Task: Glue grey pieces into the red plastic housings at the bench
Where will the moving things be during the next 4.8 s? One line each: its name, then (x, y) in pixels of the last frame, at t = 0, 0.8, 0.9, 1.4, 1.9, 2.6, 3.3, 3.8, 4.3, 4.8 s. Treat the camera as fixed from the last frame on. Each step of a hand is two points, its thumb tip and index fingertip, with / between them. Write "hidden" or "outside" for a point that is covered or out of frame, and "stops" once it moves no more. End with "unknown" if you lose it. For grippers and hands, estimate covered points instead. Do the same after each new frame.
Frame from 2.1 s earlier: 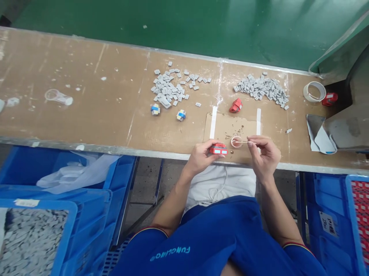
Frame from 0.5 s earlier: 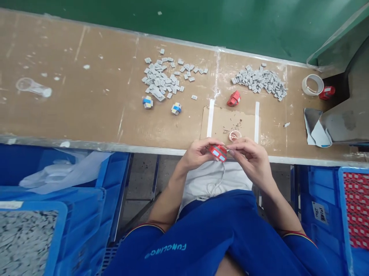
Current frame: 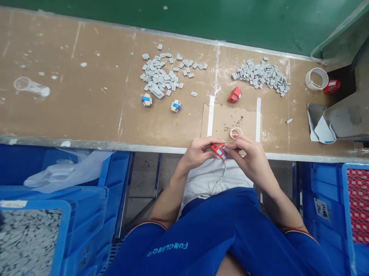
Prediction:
red plastic housing: (219, 151) (221, 152) (219, 153) (220, 157) (218, 156) (218, 156) (224, 163) (236, 173) (233, 174) (228, 174)
small grey plastic piece: (225, 149) (227, 153) (225, 154) (227, 157) (224, 158) (223, 158) hidden hidden hidden hidden
left hand: (222, 156)/(225, 144) (224, 159)/(227, 143) (224, 160)/(226, 147) (223, 164)/(228, 154) (222, 162)/(226, 153) (220, 163)/(223, 152) (223, 167)/(220, 154) (233, 182)/(236, 167) (235, 190)/(234, 163) (235, 188)/(235, 166)
right hand: (227, 148)/(227, 155) (229, 154)/(225, 155) (229, 154)/(225, 155) (226, 157)/(224, 161) (225, 159)/(225, 164) (223, 161)/(223, 164) (222, 174)/(229, 153) (232, 175)/(234, 157) (235, 183)/(238, 169) (239, 177)/(233, 182)

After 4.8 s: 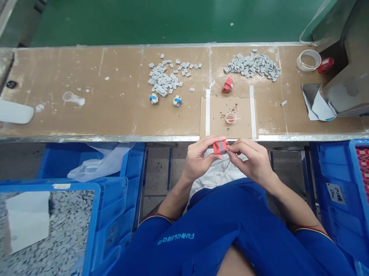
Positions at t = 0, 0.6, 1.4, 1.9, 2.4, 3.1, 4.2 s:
red plastic housing: (220, 147) (247, 147) hidden hidden hidden hidden hidden
red plastic housing: (228, 85) (228, 85) (204, 91) (209, 111) (211, 127) (214, 131) (214, 130)
left hand: (227, 159)/(226, 139) (249, 161)/(256, 137) (213, 78)/(208, 79) (216, 114)/(210, 103) (216, 130)/(214, 121) (220, 133)/(218, 124) (218, 131)/(216, 123)
right hand: (230, 150)/(225, 154) (255, 152)/(258, 161) outside (353, 121)/(345, 113) (236, 114)/(233, 115) (241, 111)/(244, 119) (242, 112)/(243, 116)

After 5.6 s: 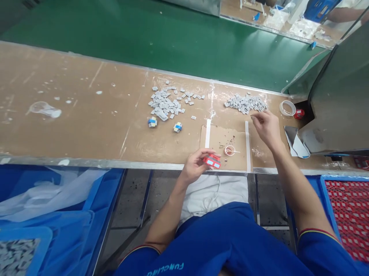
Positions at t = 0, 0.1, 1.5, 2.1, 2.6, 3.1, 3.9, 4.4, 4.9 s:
red plastic housing: (212, 162) (213, 162) (225, 173) (224, 178) (224, 174) (224, 170) (223, 174) (224, 176) (247, 184)
small grey plastic piece: (252, 116) (246, 129) (231, 170) (230, 176) (229, 177) (228, 174) hidden hidden hidden
left hand: (215, 166)/(216, 151) (216, 166)/(217, 154) (228, 177)/(231, 163) (226, 181)/(231, 168) (225, 184)/(228, 162) (226, 184)/(232, 164) (225, 180)/(231, 167) (224, 184)/(227, 170) (243, 189)/(244, 176)
right hand: (253, 119)/(249, 121) (246, 130)/(242, 131) (234, 170)/(231, 176) (232, 176)/(228, 177) (230, 180)/(226, 180) (229, 175)/(229, 181) (231, 177)/(232, 184) (230, 179)/(232, 189) (252, 197)/(253, 194)

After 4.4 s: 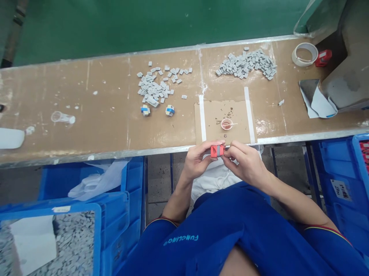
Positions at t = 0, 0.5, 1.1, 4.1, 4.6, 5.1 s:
red plastic housing: (217, 151) (239, 154) (363, 173) hidden hidden hidden
left hand: (219, 159)/(221, 144) (234, 161)/(239, 147) (352, 182)/(351, 162) (308, 121)/(310, 123) (309, 122)/(309, 124) (314, 122)/(310, 125)
right hand: (224, 153)/(227, 162) (244, 168)/(243, 164) outside unknown

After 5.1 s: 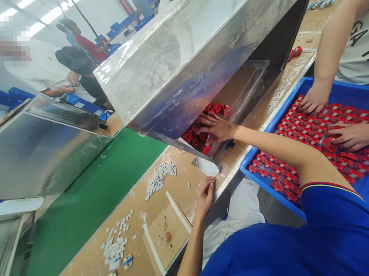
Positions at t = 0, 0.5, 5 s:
left hand: (212, 183)/(216, 181) (212, 184)/(216, 182) (206, 196)/(214, 192)
right hand: (206, 144)/(193, 131) (204, 145)/(190, 141) (176, 98)/(182, 106)

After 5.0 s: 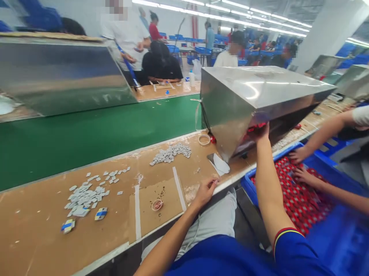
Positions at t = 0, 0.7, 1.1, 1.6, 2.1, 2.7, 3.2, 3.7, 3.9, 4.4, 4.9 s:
red plastic housing: hidden hidden (134, 193) (126, 206) (125, 237) (142, 227) (146, 226) (145, 228) stops
bunch of red housings: (258, 127) (137, 176) (144, 175) stops
thin glue applicator stick: (159, 205) (159, 205) (159, 205) (159, 205) (159, 205) (160, 204) (158, 209) (148, 221) (148, 220) (157, 208) (158, 208)
left hand: (218, 181)/(221, 184) outside/(116, 274) (126, 206)/(131, 198) (116, 207)/(123, 195) (119, 244)/(131, 224) (145, 229)/(144, 219) (149, 229)/(148, 221) (148, 229)/(148, 223) (148, 229)/(149, 223) (146, 230)/(146, 221) (145, 232)/(145, 219)
right hand: (250, 111)/(242, 116) (125, 193)/(125, 185) (129, 188)/(131, 174) (179, 201)/(182, 196) (162, 211)/(162, 202) (156, 205)/(162, 205) (157, 207)/(163, 208) (147, 219)/(152, 221) (145, 221)/(150, 222) (151, 213)/(155, 209) (170, 165)/(171, 163)

